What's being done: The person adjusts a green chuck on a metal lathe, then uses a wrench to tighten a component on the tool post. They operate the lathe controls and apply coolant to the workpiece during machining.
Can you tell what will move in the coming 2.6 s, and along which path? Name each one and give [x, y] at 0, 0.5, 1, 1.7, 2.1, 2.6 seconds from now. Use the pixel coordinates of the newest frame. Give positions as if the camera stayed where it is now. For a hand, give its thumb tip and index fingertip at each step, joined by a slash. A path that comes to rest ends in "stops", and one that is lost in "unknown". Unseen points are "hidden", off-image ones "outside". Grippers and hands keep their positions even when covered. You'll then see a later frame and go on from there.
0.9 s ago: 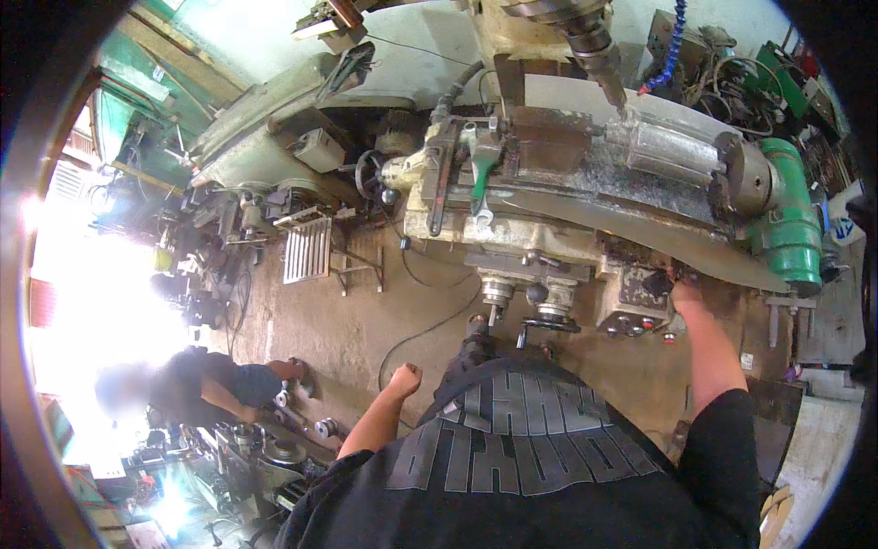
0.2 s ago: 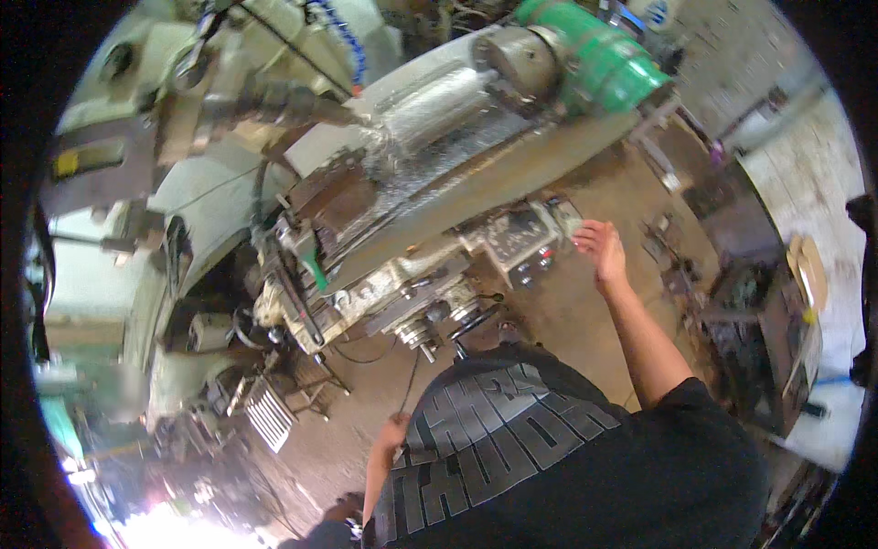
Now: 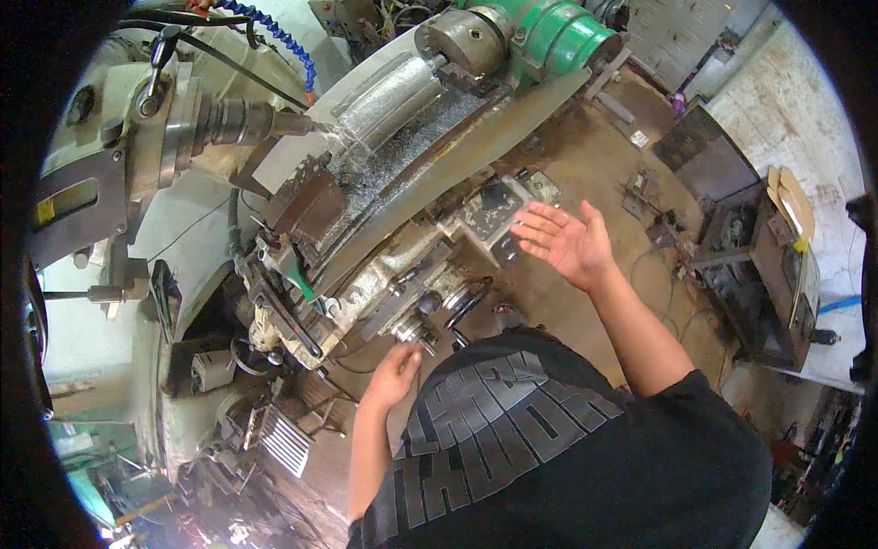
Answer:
left hand: [420, 361]/[420, 355] [532, 372]/[554, 334] [413, 350]/[421, 322] [389, 419]/[410, 346] [446, 411]/[461, 374] [412, 367]/[424, 368]
right hand: [584, 199]/[531, 208] [477, 293]/[430, 317] [442, 347]/[396, 356] [422, 320]/[406, 299] [411, 405]/[382, 374] [430, 370]/[383, 384]

